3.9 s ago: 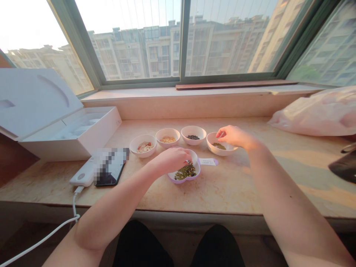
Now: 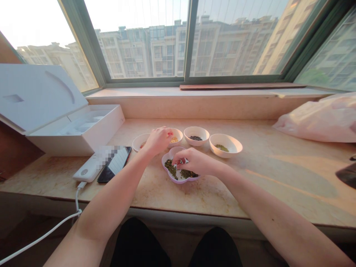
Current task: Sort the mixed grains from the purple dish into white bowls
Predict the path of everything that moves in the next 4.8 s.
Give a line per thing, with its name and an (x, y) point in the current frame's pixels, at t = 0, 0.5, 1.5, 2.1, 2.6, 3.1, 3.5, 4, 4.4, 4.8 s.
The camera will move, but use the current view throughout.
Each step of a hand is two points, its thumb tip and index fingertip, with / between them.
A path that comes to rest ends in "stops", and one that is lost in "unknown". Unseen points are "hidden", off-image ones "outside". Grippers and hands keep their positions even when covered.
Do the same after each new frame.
right hand: (178, 167)/(174, 170) (217, 132)/(212, 131) (216, 137)/(214, 139) (208, 134)/(206, 137) (184, 144)/(184, 148) (185, 141)/(187, 145) (198, 135)/(197, 137) (197, 135)/(196, 134) (195, 136)/(194, 135) (178, 160)/(172, 164)

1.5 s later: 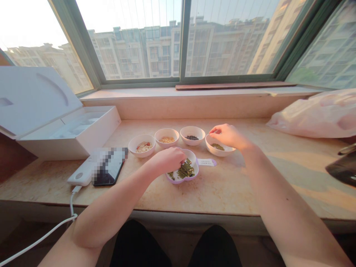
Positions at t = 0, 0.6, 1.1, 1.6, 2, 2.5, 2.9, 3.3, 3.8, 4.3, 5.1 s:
left hand: (179, 162)/(177, 169) (177, 158)/(178, 164) (183, 145)/(182, 148) (180, 141)/(182, 142) (165, 157)/(167, 160) unknown
right hand: (212, 136)/(209, 138) (204, 134)/(202, 137) (180, 144)/(180, 148) (181, 141)/(183, 145) (194, 135)/(193, 137) (193, 134)/(192, 134) (191, 136)/(190, 135) (174, 160)/(169, 164) (170, 169)/(165, 173) (179, 156)/(177, 160) (189, 162)/(189, 168)

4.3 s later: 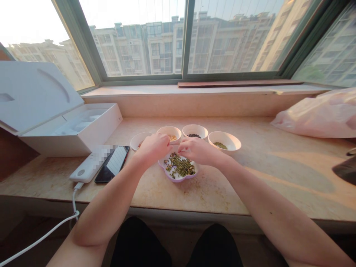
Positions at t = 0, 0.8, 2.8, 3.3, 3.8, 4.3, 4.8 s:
left hand: (170, 147)/(166, 151) (164, 156)/(162, 162) (169, 153)/(170, 159) (173, 154)/(173, 158) (175, 146)/(174, 154) (182, 135)/(185, 137) (166, 131)/(169, 136)
right hand: (181, 155)/(179, 158) (192, 161)/(191, 167) (181, 165)/(181, 169) (184, 160)/(186, 168) (179, 153)/(178, 158) (181, 135)/(183, 138) (173, 163)/(170, 158)

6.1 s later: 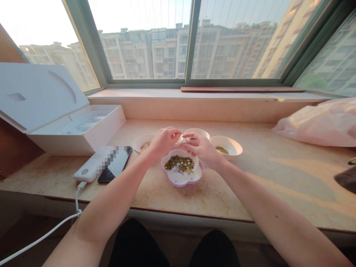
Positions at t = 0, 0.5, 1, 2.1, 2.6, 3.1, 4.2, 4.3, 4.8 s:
left hand: (179, 135)/(182, 138) (185, 141)/(188, 143) (168, 138)/(168, 144) (168, 139)/(169, 146) (177, 144)/(181, 150) (174, 160)/(179, 167) (170, 136)/(175, 138) stops
right hand: (180, 145)/(181, 139) (186, 138)/(184, 133) (179, 172)/(176, 168) (177, 162)/(176, 164) (202, 135)/(202, 140) (224, 143)/(221, 143) (190, 161)/(185, 167) (190, 162)/(187, 168) (191, 160)/(191, 167)

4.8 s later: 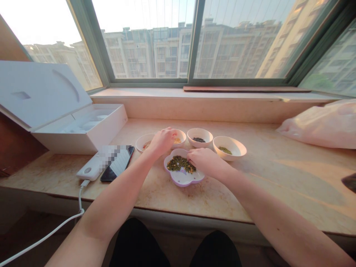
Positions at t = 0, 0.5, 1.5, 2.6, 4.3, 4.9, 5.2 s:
left hand: (172, 137)/(177, 138) (173, 126)/(178, 126) (182, 134)/(184, 138) (156, 137)/(155, 139) (176, 162)/(176, 167) (190, 169)/(188, 174) (190, 166)/(186, 172)
right hand: (193, 160)/(193, 167) (189, 145)/(187, 150) (186, 145)/(184, 145) (180, 162)/(176, 165) (225, 145)/(222, 145) (220, 141)/(219, 142) (218, 141)/(217, 142)

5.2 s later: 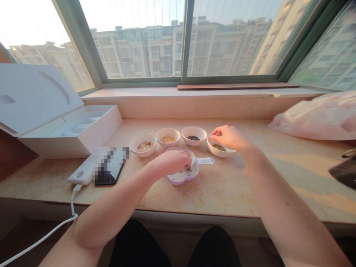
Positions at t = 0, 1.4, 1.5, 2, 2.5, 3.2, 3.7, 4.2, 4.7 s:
left hand: (185, 165)/(181, 171) (165, 135)/(168, 138) (164, 136)/(167, 140) (168, 137)/(170, 143) (171, 139)/(171, 146) (172, 150)/(176, 157) (168, 158)/(174, 164) (170, 156)/(179, 159) (170, 155)/(172, 161)
right hand: (212, 138)/(211, 139) (182, 151)/(182, 154) (175, 160)/(172, 164) (166, 168)/(164, 170) (173, 163)/(169, 167) (203, 134)/(202, 133) (221, 138)/(218, 138) (222, 140)/(217, 139) (219, 139)/(215, 139)

